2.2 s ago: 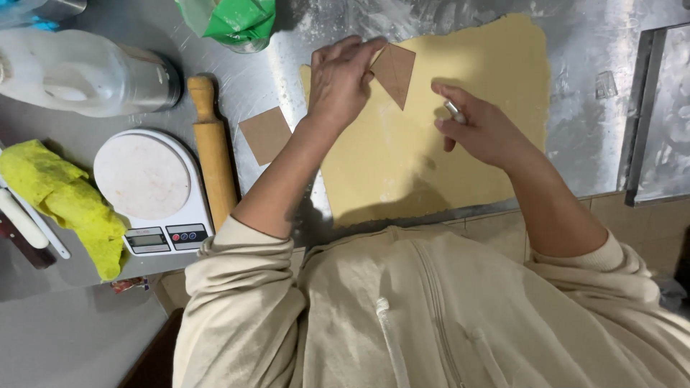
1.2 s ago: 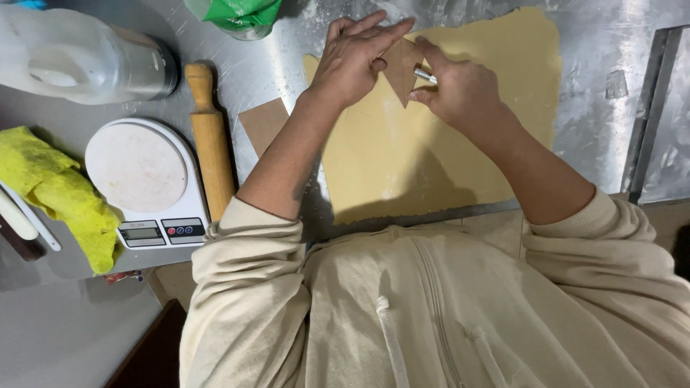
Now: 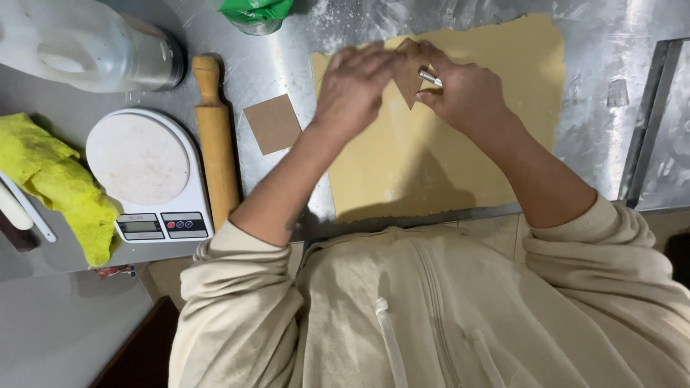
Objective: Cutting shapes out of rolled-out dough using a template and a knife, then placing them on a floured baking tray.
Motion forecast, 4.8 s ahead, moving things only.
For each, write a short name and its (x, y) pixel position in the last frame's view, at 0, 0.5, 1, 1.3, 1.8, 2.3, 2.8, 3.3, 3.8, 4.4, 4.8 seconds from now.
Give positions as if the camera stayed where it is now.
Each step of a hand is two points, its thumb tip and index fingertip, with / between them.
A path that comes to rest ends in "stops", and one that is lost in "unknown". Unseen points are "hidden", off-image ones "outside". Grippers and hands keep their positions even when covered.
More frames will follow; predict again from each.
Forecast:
silver craft knife with blue grip: (430, 78) (430, 78) (488, 49) (539, 24) (450, 17) (438, 15) (436, 13) (435, 11) (434, 12) (437, 8) (438, 7)
left hand: (361, 78)/(399, 57) (414, 132)/(414, 84) (421, 130)/(413, 84) (424, 130)/(412, 84) (423, 136)/(409, 77) stops
right hand: (418, 100)/(425, 44) (420, 100)/(425, 44) (493, 24)/(486, 29) outside/(530, 14) (438, 15)/(442, 17) (423, 14)/(431, 13) (421, 12)/(428, 15) (419, 12)/(427, 15) (420, 14)/(427, 17) (423, 9)/(431, 12) (424, 9)/(433, 12)

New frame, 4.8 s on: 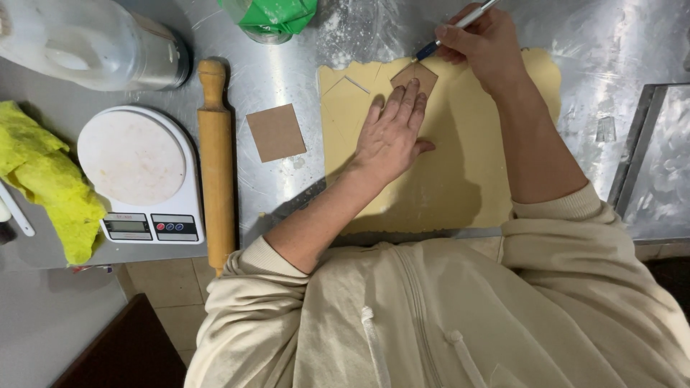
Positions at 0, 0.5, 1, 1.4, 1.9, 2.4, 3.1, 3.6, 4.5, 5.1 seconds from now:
silver craft knife with blue grip: (454, 29) (455, 29) (455, 28) (467, 23) (478, 89) (466, 93) (462, 92) (465, 93) (473, 101) (478, 95)
right hand: (441, 29)/(448, 33) (451, 22)/(460, 20) (448, 21)/(457, 22) (473, 11)/(474, 15) (470, 82)/(475, 79) (456, 93)/(457, 81) (450, 91)/(452, 79) (453, 94)/(454, 82) (463, 100)/(465, 90) (464, 93)/(468, 84)

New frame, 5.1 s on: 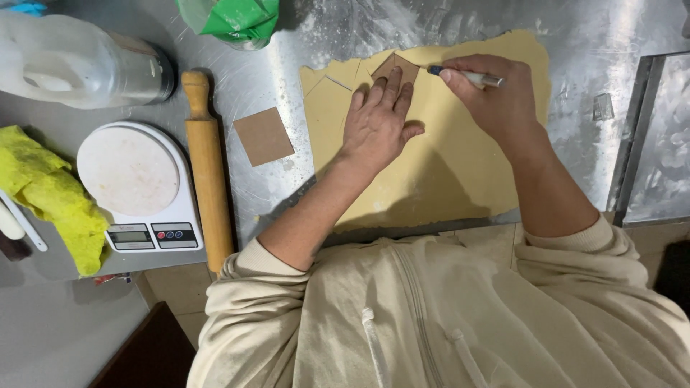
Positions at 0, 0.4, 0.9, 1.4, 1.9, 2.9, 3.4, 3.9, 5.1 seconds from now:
kite-shaped brown cardboard template: (395, 72) (402, 73) (403, 75) (407, 82) stops
silver craft knife with blue grip: (461, 74) (460, 60) (461, 62) (473, 91) (459, 93) (447, 95) (442, 103) (438, 112) (426, 138)
left hand: (421, 128)/(405, 83) (397, 110)/(407, 85) (396, 109)/(408, 92) (396, 107)/(407, 92) (403, 98)/(409, 87) stops
right hand: (446, 74)/(451, 64) (439, 65)/(445, 59) (441, 66)/(447, 61) (460, 92)/(467, 81) (451, 92)/(455, 83) (438, 98)/(441, 88) (433, 105)/(436, 97) (429, 114)/(431, 103) (416, 139)/(418, 130)

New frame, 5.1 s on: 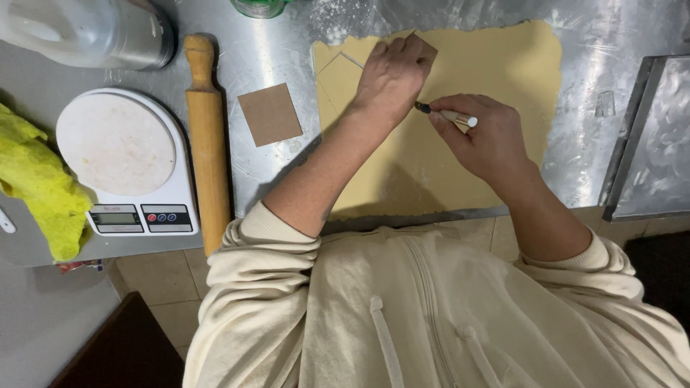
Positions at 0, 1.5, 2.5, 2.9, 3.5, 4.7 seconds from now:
silver craft knife with blue grip: (444, 113) (447, 122) (441, 119) (441, 120) (444, 124) (466, 39)
left hand: (410, 74)/(417, 61) (419, 65)/(419, 62) (417, 60)/(418, 61) (418, 60)/(420, 60) (418, 60)/(420, 60) (419, 166)/(414, 105)
right hand: (434, 114)/(436, 105) (439, 128)/(435, 113) (431, 123)/(429, 109) (432, 125)/(431, 111) (436, 129)/(433, 117) (451, 51)/(454, 39)

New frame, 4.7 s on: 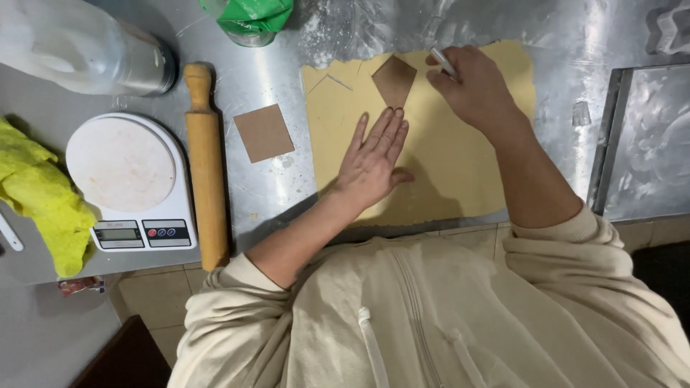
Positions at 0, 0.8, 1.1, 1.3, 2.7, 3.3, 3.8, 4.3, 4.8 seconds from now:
silver craft knife with blue grip: (445, 64) (420, 48) (418, 42) (417, 42) hidden (407, 6) stops
left hand: (410, 179)/(402, 123) (414, 179)/(405, 121) (413, 179)/(405, 121) (413, 180)/(405, 121) (297, 61)/(227, 4) (284, 15)/outside (309, 136)/(304, 115) (457, 196)/(462, 184) (519, 208)/(525, 195)
right hand: (433, 74)/(436, 64) (406, 76)/(415, 59) (404, 71)/(413, 53) (403, 71)/(410, 53) outside outside (465, 48)/(450, 35) (651, 203)/(651, 193) (689, 223)/outside

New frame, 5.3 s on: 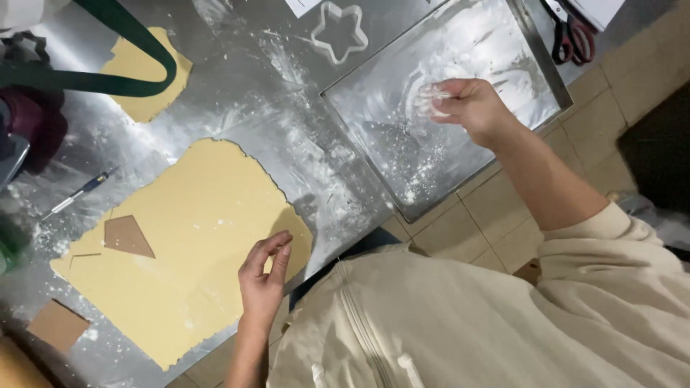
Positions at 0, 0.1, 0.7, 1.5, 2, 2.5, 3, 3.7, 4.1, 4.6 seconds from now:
left hand: (286, 244)/(284, 231) (287, 246)/(286, 234) (295, 240)/(294, 227) (246, 285)/(245, 273) (158, 360)/(154, 350) (160, 353)/(152, 345) (155, 345)/(147, 336) (150, 339)/(142, 330) (205, 295)/(206, 283) (285, 264)/(286, 251)
right hand: (445, 85)/(438, 74) (435, 75)/(427, 65) (543, 7)/outside (422, 92)/(421, 76) outside outside outside outside (428, 76)/(442, 67) (517, 111)/(517, 97)

